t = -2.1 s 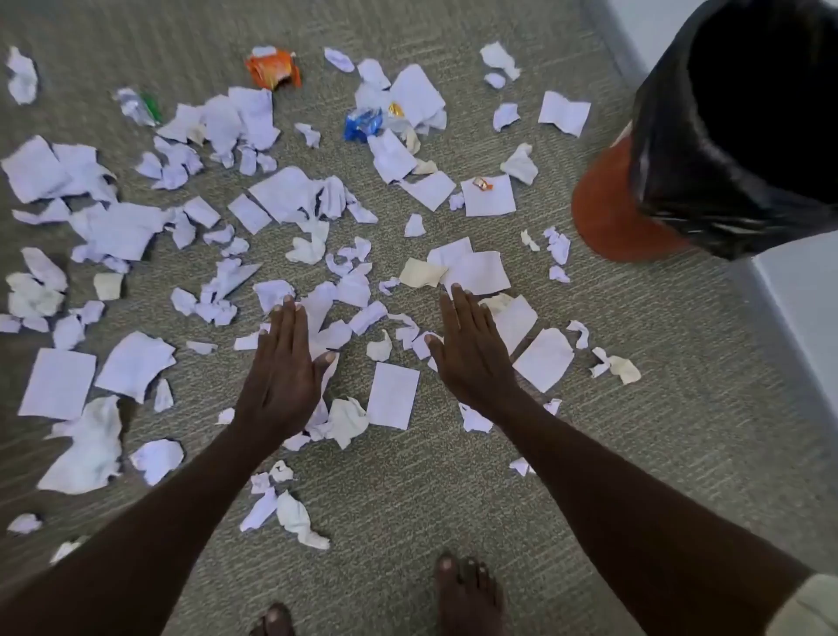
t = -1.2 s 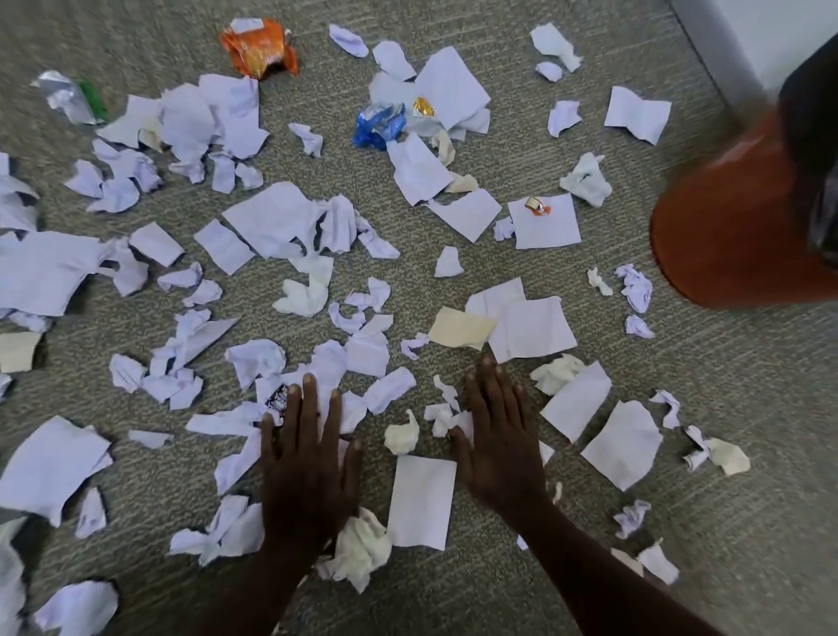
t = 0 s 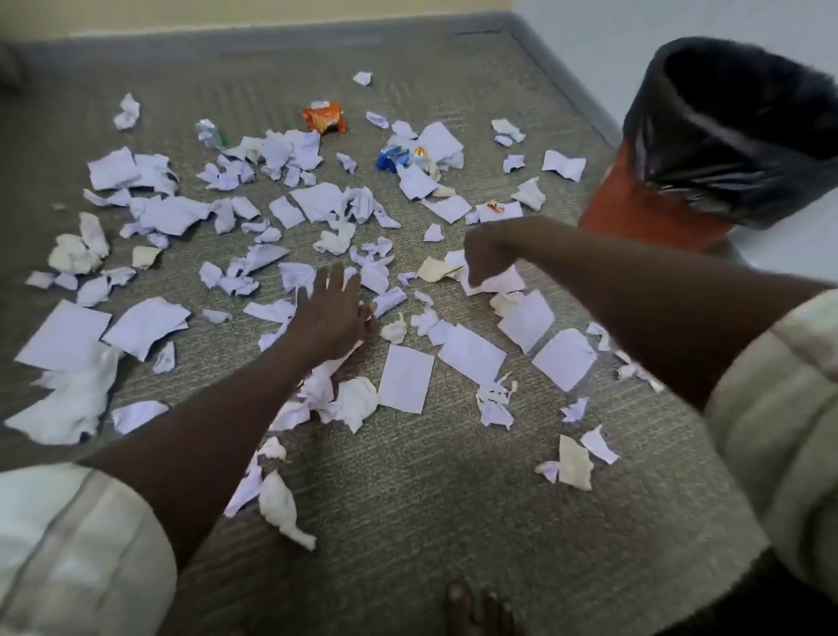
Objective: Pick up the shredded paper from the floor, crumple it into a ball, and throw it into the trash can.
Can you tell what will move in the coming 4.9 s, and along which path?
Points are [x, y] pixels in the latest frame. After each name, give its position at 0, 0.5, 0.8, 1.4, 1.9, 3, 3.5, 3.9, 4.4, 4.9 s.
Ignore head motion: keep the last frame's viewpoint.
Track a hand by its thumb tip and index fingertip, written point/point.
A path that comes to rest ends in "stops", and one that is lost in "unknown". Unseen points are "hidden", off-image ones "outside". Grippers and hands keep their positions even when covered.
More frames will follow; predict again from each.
bunch of white paper scraps: [407, 376] [407, 376] [407, 376] [407, 376] [407, 376] [442, 360] [435, 365] [434, 347] [429, 379] [447, 375]
left hand: [369, 303]/[352, 275] [384, 386]/[366, 326] [391, 352]/[398, 311] [383, 334]/[394, 337] [377, 314]/[389, 294] [413, 357]/[425, 347] [409, 355]/[420, 350] [399, 359]/[400, 362] [446, 402]/[406, 354] [421, 391]/[413, 357]
right hand: [470, 287]/[489, 282] [499, 363]/[497, 331] [457, 338]/[425, 291] [442, 339]/[427, 317] [433, 301]/[445, 286] [455, 370]/[463, 325] [466, 375]/[462, 347] [459, 347]/[458, 345] [458, 383]/[467, 346] [472, 381]/[463, 365]

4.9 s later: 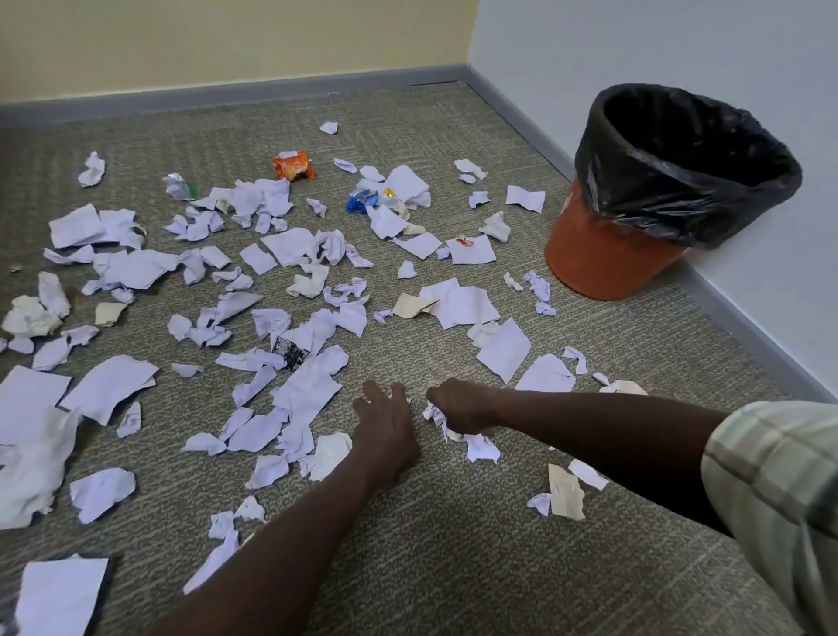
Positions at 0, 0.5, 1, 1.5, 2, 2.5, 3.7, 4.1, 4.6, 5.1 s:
bunch of white paper scraps: [429, 413] [413, 368] [400, 276] [472, 217] [715, 97] hidden hidden hidden hidden hidden
left hand: [404, 432]/[394, 397] [402, 361]/[408, 371] [412, 268]/[409, 255] [449, 254]/[449, 240] [485, 225]/[477, 213] [519, 195]/[507, 207] [495, 467]/[502, 454] [523, 464]/[529, 458] [529, 487]/[527, 494] [564, 501]/[559, 506]
right hand: [456, 416]/[446, 401] [429, 368]/[432, 364] [378, 250]/[401, 254] [442, 218]/[466, 221] [692, 85]/[709, 90] [799, 61]/[740, 118] [572, 512]/[547, 428] [563, 502]/[549, 432] [571, 493]/[566, 455] [559, 471]/[565, 460]

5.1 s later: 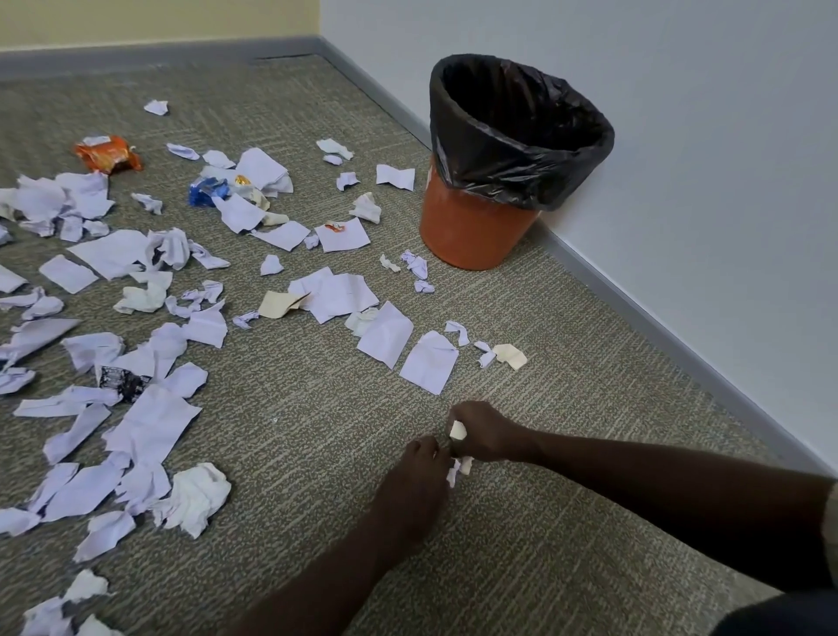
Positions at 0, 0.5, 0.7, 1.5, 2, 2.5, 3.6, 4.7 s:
small bunch of cream and white scraps: [457, 449] [417, 399] [417, 352] [557, 64] hidden hidden hidden hidden
bunch of flat white paper pieces: [409, 350] [409, 350] [409, 350] [409, 350] [409, 350] [409, 350] [417, 333] [419, 337]
left hand: [452, 474]/[450, 479] [408, 396]/[417, 395] [402, 359]/[412, 334] [402, 244]/[388, 231] [401, 253]/[384, 244] [391, 295]/[378, 279] [369, 362]/[380, 345] [427, 352]/[424, 353]
right hand: [449, 445]/[455, 432] [412, 392]/[405, 399] [401, 323]/[391, 344] [560, 55]/[557, 60] [602, 54]/[562, 89] [484, 260]/[483, 272] [464, 317]/[465, 310] [421, 346]/[419, 359]

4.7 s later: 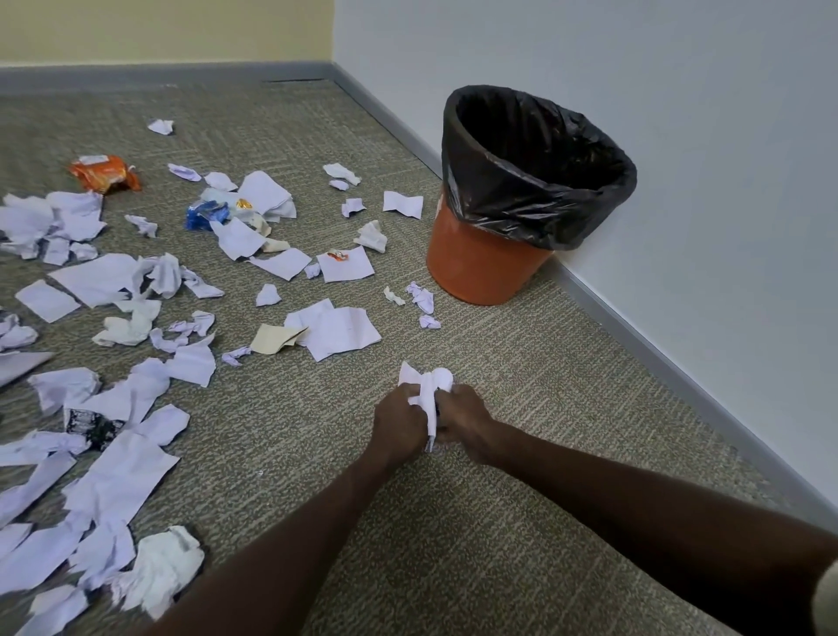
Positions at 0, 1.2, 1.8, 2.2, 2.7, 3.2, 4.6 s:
bunch of flat white paper pieces: [427, 396] hidden outside [714, 0] hidden hidden hidden
left hand: [433, 402]/[429, 399] [479, 217]/[493, 244] [548, 128]/[588, 115] [575, 78]/[544, 68] [444, 58]/[405, 32] [169, 154]/[125, 136] outside
right hand: [426, 391]/[423, 403] [521, 195]/[499, 203] [608, 91]/[579, 103] [607, 100]/[590, 92] [553, 89]/[516, 90] [306, 195]/[290, 207] [167, 616]/[15, 612]

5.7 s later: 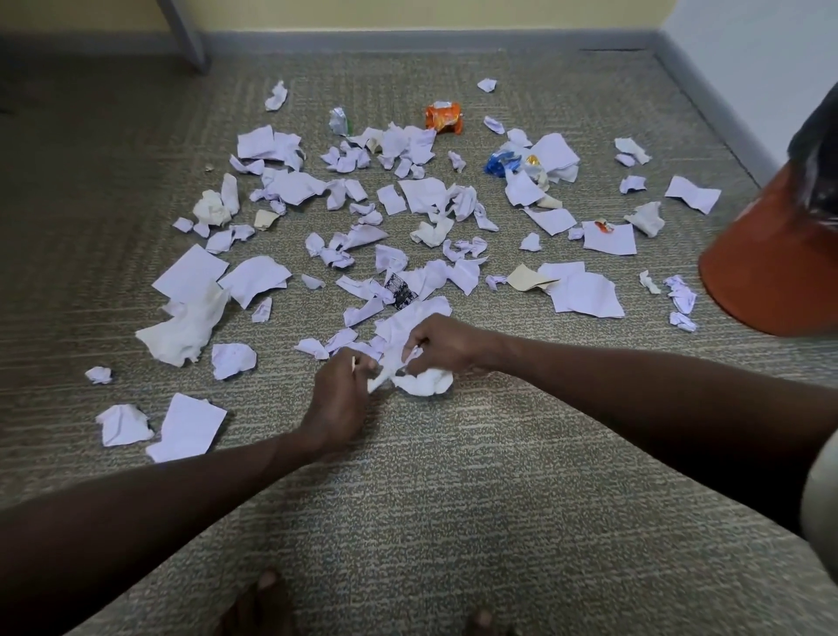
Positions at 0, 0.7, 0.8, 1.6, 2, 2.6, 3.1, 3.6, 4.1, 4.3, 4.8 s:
wad of crumpled white paper and tissue: [399, 370] [486, 210] [525, 197] [677, 158] [765, 135] outside hidden hidden hidden hidden hidden
left hand: [365, 360]/[371, 368] [470, 212]/[475, 231] [505, 196]/[505, 213] [710, 23]/[715, 109] [797, 37]/[775, 127] outside outside [773, 61]/[763, 125] [450, 207]/[484, 234] [371, 245]/[403, 272] [249, 351]/[209, 342]
right hand: [409, 372]/[409, 364] [504, 226]/[493, 245] [536, 191]/[516, 219] unknown

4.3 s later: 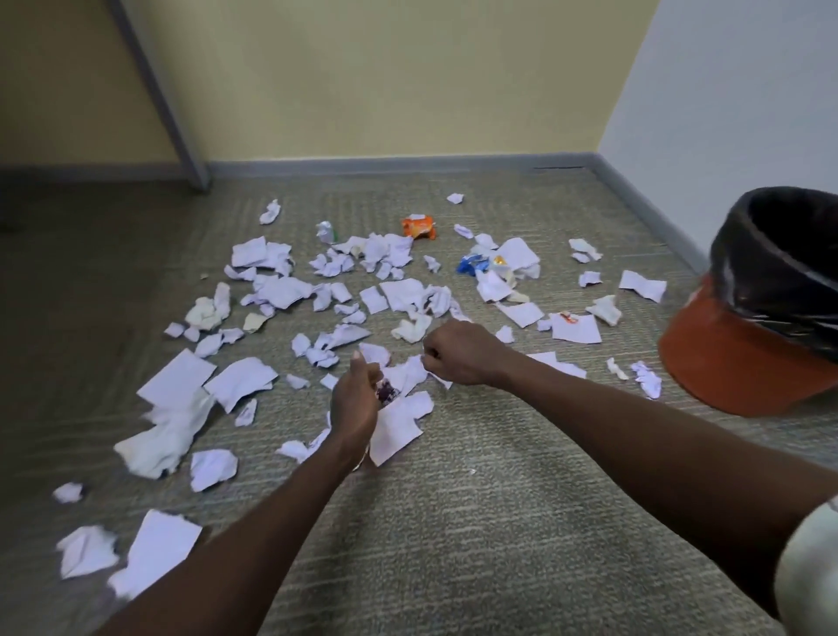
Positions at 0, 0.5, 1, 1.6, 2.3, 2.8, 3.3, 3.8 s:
white paper sheet with scraps: [157, 551] [157, 551] [130, 528] [97, 506] [59, 480] [56, 479] [72, 479] [159, 469]
large crumpled white tissue: [164, 438] [164, 438] [164, 438] [164, 438] [164, 438] [154, 443] [205, 480] [259, 403]
left hand: [356, 348]/[387, 370] [232, 456]/[192, 449] [185, 517]/[136, 526] [82, 486]/[74, 482] [74, 478]/[59, 492] [59, 479]/[48, 502] [72, 471]/[73, 499] [166, 463]/[148, 483]
right hand: [431, 353]/[451, 361] [357, 403]/[377, 403] [332, 426]/[345, 424] [329, 436]/[340, 428] [235, 475]/[186, 420] [194, 488]/[155, 433] [229, 486]/[231, 475] [265, 421]/[278, 414]

